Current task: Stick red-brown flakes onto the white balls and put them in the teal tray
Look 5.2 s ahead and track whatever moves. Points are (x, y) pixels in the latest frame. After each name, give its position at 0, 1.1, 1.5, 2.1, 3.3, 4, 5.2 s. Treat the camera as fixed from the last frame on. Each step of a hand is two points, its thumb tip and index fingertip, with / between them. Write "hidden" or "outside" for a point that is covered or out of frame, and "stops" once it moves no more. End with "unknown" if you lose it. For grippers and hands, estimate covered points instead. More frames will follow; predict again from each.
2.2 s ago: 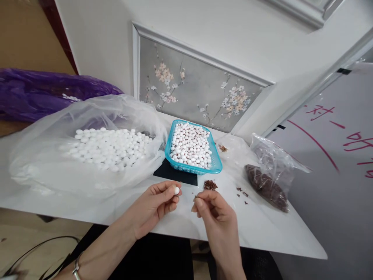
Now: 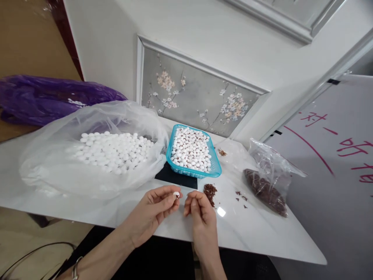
red-brown flake: hidden hidden hidden hidden (186, 204) (178, 201) (173, 199)
left hand: (178, 196)/(180, 192) (179, 198)/(182, 203) (185, 194)/(187, 193) (140, 160)/(149, 160) (176, 189)/(178, 191) (176, 198)/(177, 196) (174, 196)/(176, 193)
right hand: (195, 198)/(190, 198) (200, 205)/(192, 199) (205, 201)/(199, 203) (208, 198)/(203, 198) (190, 206)/(186, 206) (182, 201)/(180, 203) (183, 200)/(183, 196)

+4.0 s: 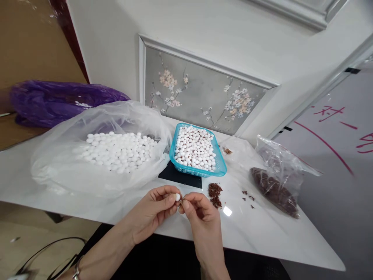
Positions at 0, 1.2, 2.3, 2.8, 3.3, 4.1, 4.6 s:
right hand: (185, 199)/(183, 202) (186, 199)/(186, 194) (183, 203)/(180, 203) (183, 203)/(179, 204) (182, 203)/(178, 203) (182, 203)/(178, 205) (187, 205)/(184, 205)

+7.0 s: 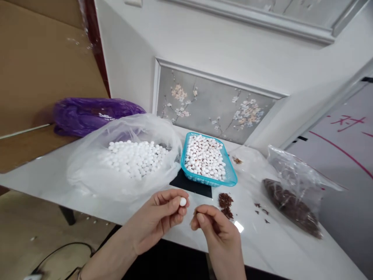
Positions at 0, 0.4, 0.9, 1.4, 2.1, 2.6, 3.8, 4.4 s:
white ball: (182, 201) (188, 204) stops
red-brown flake: (195, 213) (194, 210) (193, 207) hidden hidden hidden (189, 209) hidden
left hand: (184, 200)/(187, 199) (188, 201)/(192, 201) (189, 202)/(189, 203) (189, 202)/(189, 205) (193, 207)/(191, 206) (192, 203)/(192, 203) (191, 206)/(194, 207) (191, 208)/(194, 203)
right hand: (200, 214)/(196, 215) (199, 210)/(197, 214) (198, 209)/(194, 215) (197, 209)/(193, 214) (197, 208)/(195, 213) (196, 205)/(197, 206) (230, 218)/(226, 217) (237, 218)/(235, 215)

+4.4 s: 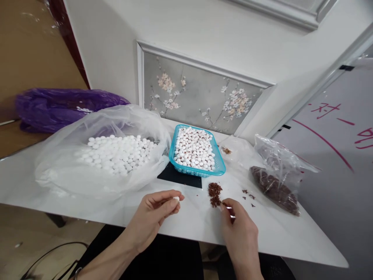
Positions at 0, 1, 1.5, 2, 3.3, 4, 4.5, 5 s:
white ball: hidden hidden (160, 180) (175, 192) (180, 202) (183, 204) stops
left hand: (177, 202)/(181, 197) (140, 165)/(148, 167) (159, 178)/(164, 177) (177, 191)/(180, 191) (182, 205)/(183, 201) (184, 209)/(186, 204) stops
right hand: (225, 206)/(223, 204) (189, 207)/(186, 207) (190, 206)/(186, 207) (186, 208)/(184, 208) (188, 211)/(184, 211) (191, 210)/(185, 214) stops

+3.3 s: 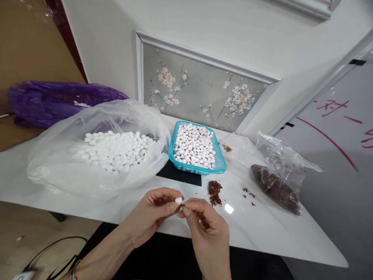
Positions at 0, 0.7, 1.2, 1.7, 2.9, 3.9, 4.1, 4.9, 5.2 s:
left hand: (180, 205)/(182, 200) (183, 208)/(184, 204) (181, 206)/(186, 205) (182, 206)/(186, 205) (179, 202)/(185, 194) (179, 201)/(185, 191) (180, 205)/(185, 193) (182, 207)/(182, 207) (185, 212)/(186, 202)
right hand: (187, 210)/(182, 210) (189, 209)/(184, 213) (188, 208)/(183, 212) (190, 210)/(184, 214) (189, 204)/(182, 203) (188, 208)/(185, 197) (188, 208)/(184, 200) (198, 216)/(191, 211) (217, 205)/(216, 203)

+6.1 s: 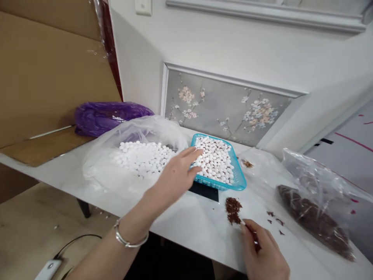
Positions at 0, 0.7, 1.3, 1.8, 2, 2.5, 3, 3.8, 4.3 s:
white ball: hidden (161, 165) (190, 205) (192, 208) (192, 209) (192, 211) (191, 205) (194, 211) (195, 210)
red-brown flake: hidden (199, 216) (198, 212) hidden hidden hidden (191, 207) (193, 212) hidden
left hand: (198, 166)/(204, 149) (162, 170)/(166, 165) (190, 201)/(195, 204) (191, 203)/(197, 208) (192, 205)/(196, 208) (194, 210)/(198, 209) (192, 202)/(196, 203) (195, 211)/(200, 209) (196, 210)/(202, 207)
right hand: (247, 225)/(245, 222) (204, 218)/(200, 218) (202, 214)/(199, 219) (197, 212)/(195, 221) (197, 213)/(194, 220) (197, 209)/(197, 214) (208, 210)/(207, 206) (203, 218)/(199, 221) (242, 219)/(239, 217)

